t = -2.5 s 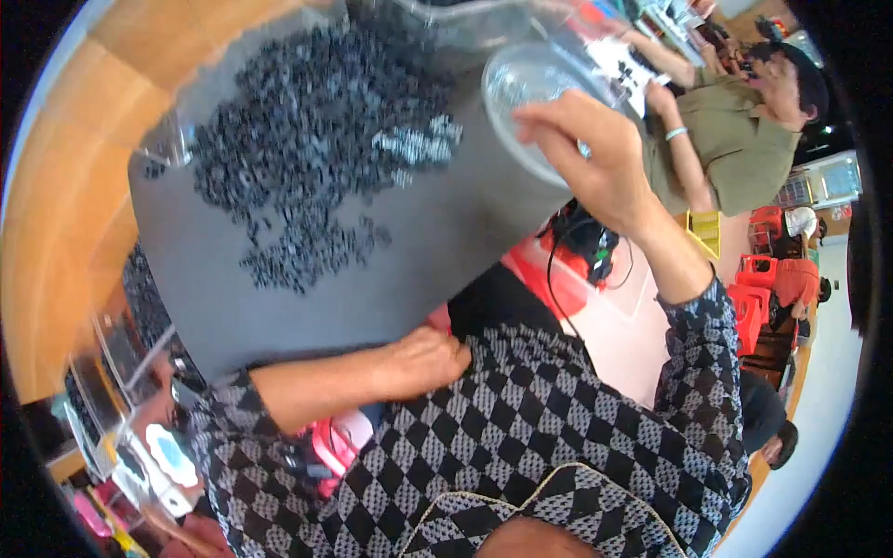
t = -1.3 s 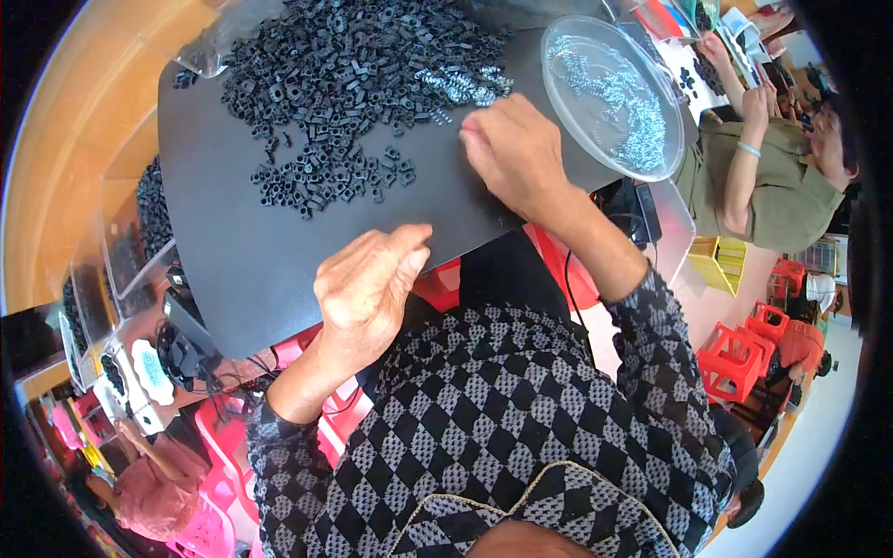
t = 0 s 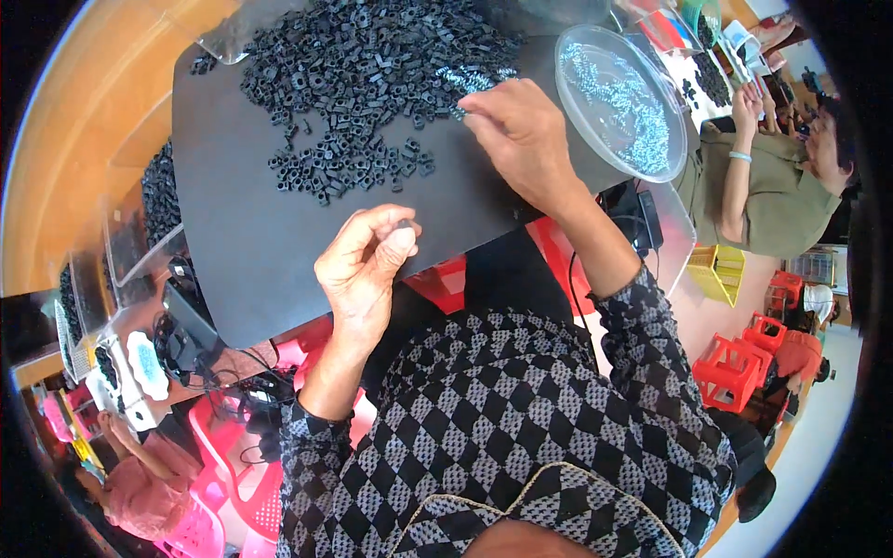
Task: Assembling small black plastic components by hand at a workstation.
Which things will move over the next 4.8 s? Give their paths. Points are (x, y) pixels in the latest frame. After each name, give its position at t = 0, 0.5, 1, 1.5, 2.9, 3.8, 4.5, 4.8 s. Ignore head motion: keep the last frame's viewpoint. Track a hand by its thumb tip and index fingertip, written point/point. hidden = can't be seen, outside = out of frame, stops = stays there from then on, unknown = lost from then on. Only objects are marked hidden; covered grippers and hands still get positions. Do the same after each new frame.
black plastic housing: (405, 226) (418, 229) (422, 230) (425, 234) (437, 190) (414, 129) (423, 177) (435, 195)
left hand: (413, 229)/(408, 208) (425, 236)/(416, 219) (431, 239)/(424, 220) (437, 241)/(428, 222) (450, 214)/(429, 174) (411, 144)/(417, 117) (422, 191)/(421, 163) (433, 210)/(432, 180)
right hand: (477, 114)/(472, 100) (466, 112)/(459, 105) (435, 34)/(423, 16) (479, 36)/(472, 25) (464, 184)/(456, 168) (476, 125)/(485, 121) (463, 178)/(467, 176) (464, 187)/(470, 190)

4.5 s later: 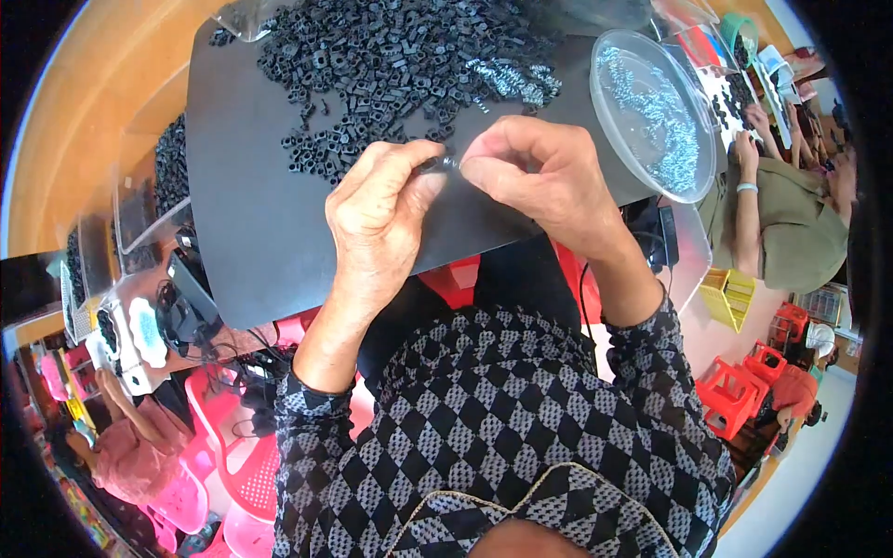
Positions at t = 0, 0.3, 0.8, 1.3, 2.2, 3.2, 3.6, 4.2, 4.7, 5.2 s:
black plastic housing: (434, 165) (444, 184) (455, 193) (412, 211) (416, 212) (407, 183) (402, 179) (429, 191) (432, 198) (437, 203)
small metal spring: (451, 163) (453, 180) (432, 195) (412, 210) (416, 211) (407, 182) (402, 176) hidden hidden hidden
small black plastic plunger: hidden hidden hidden hidden hidden hidden hidden (439, 177) (448, 191) (449, 197)
left hand: (432, 178)/(433, 151) (440, 199)/(442, 169) (447, 198)/(446, 175) (428, 229)/(415, 202) (429, 229)/(420, 206) (417, 198)/(411, 166) (419, 191)/(412, 159) (436, 207)/(428, 177) (439, 212)/(433, 186) (448, 221)/(437, 193)
right hand: (474, 170)/(478, 168) (474, 179)/(479, 182) (468, 177)/(486, 187) (643, 46)/(640, 30) (455, 122)/(451, 112) (440, 180)/(430, 158) (440, 187)/(432, 166) (446, 183)/(451, 164) (459, 200)/(453, 175) (461, 206)/(453, 190)

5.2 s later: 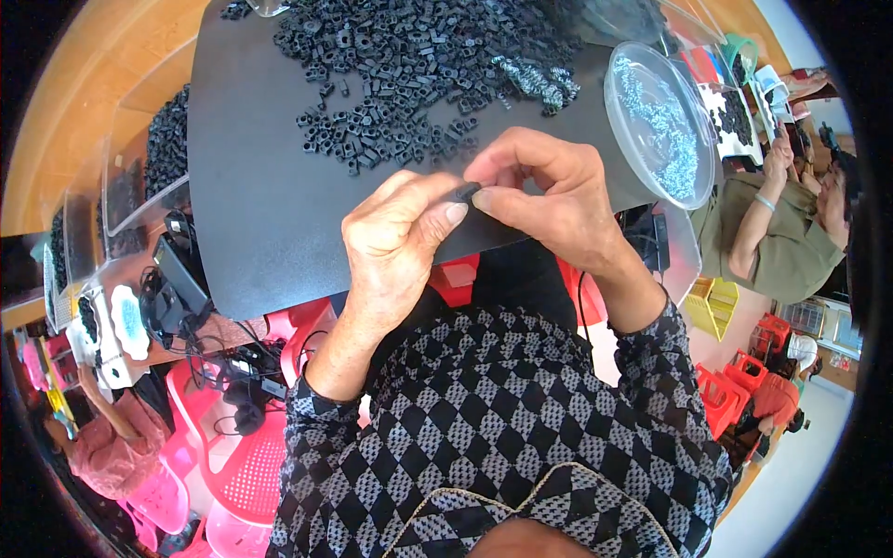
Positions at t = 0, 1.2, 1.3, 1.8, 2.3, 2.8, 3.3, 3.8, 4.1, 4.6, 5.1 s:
black plastic housing: (459, 194) (457, 191) (455, 190) (441, 176) (446, 180) (450, 184) (454, 187) (452, 188) (449, 195) (451, 200) (449, 203)
left hand: (469, 214)/(459, 184) (453, 199)/(444, 183) (451, 197)/(445, 183) (440, 177)/(443, 175) (433, 179)/(434, 177) (450, 192)/(447, 178) (457, 201)/(448, 170) (459, 197)/(453, 180) (457, 206)/(449, 189) (457, 210)/(451, 192) (458, 214)/(452, 196)
right hand: (484, 198)/(477, 182) (472, 201)/(468, 179) (472, 203)/(468, 178) (449, 219)/(448, 156) (448, 217)/(442, 161) (466, 196)/(469, 179) (475, 174)/(466, 172) (474, 180)/(474, 179) (466, 185)/(476, 185) (467, 201)/(476, 188) (471, 204)/(471, 187)

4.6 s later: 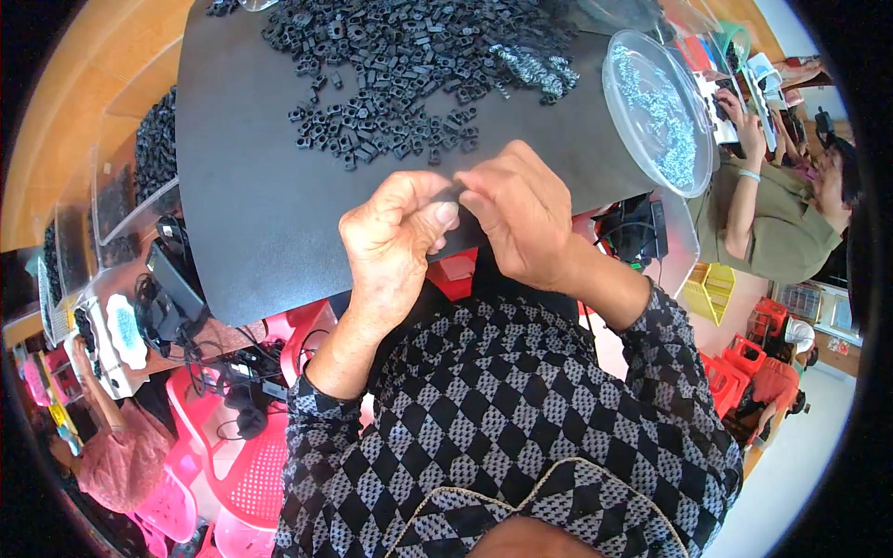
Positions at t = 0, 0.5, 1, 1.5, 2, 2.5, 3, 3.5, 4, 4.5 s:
black plastic housing: (448, 194) (446, 197) (444, 192) (442, 189) (457, 190) outside hidden hidden hidden hidden
left hand: (454, 204)/(447, 186) (455, 208)/(449, 190) (445, 198)/(441, 183) (453, 193)/(442, 183) (447, 186)/(444, 175) (439, 184)/(437, 161) (429, 174)/(424, 150) (450, 281)/(444, 256) (395, 296)/(396, 286) (405, 292)/(406, 280)
right hand: (465, 194)/(474, 181) (469, 197)/(468, 181) (464, 223)/(460, 176) (456, 203)/(455, 171) (455, 200)/(462, 164) outside (651, 60)/(652, 46) (543, 104)/(543, 95) (530, 64)/(534, 61) (535, 96)/(546, 90)

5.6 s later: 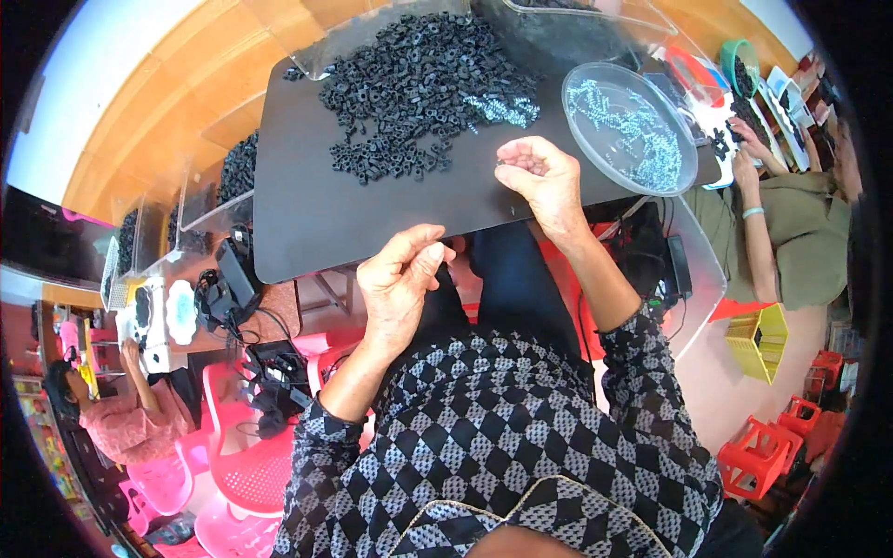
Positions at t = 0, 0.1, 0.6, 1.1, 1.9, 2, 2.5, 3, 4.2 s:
small black plastic plunger: hidden hidden (503, 175) (489, 190) (483, 191) (486, 189) (479, 162) hidden hidden
left hand: (441, 246)/(439, 227) (430, 239)/(428, 221) (320, 171)/(319, 156) (356, 111)/(349, 99) (353, 110)/(341, 101) (359, 120)/(352, 109) (412, 197)/(408, 178) (411, 191)/(416, 179) (395, 189)/(406, 178)
right hand: (498, 170)/(500, 153) (496, 170)/(499, 153) (504, 180)/(507, 166) (492, 198)/(495, 185) (483, 196)/(488, 186) (486, 194)/(491, 184) (481, 171)/(483, 154) (470, 170)/(466, 157) (445, 186)/(446, 183)

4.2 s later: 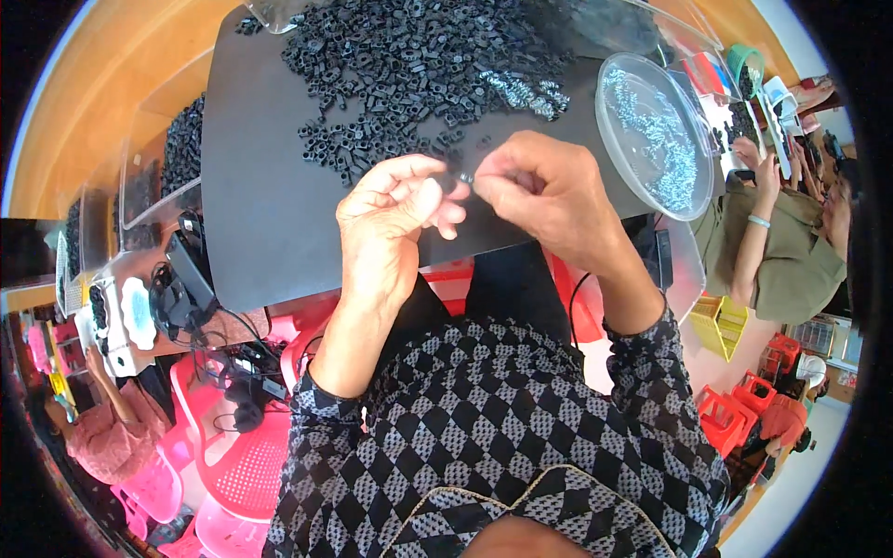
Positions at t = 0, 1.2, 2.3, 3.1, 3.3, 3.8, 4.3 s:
black plastic housing: (445, 181) (449, 183) (458, 188) (454, 213) (454, 213) (456, 225) (455, 236)
small black plastic plunger: hidden hidden hidden (469, 206) (469, 207) (469, 220) (468, 228)
left hand: (431, 178)/(438, 162) (450, 185)/(446, 170) (457, 195)/(445, 177) (456, 223)/(453, 200) (458, 227)/(457, 205) (458, 235)/(457, 212) (466, 246)/(457, 228)
right hand: (492, 178)/(492, 173) (497, 132)/(501, 122) (492, 206)/(495, 197) (488, 211)/(488, 201) (484, 209)/(488, 202) (483, 225)/(500, 223) (479, 233)/(496, 231)

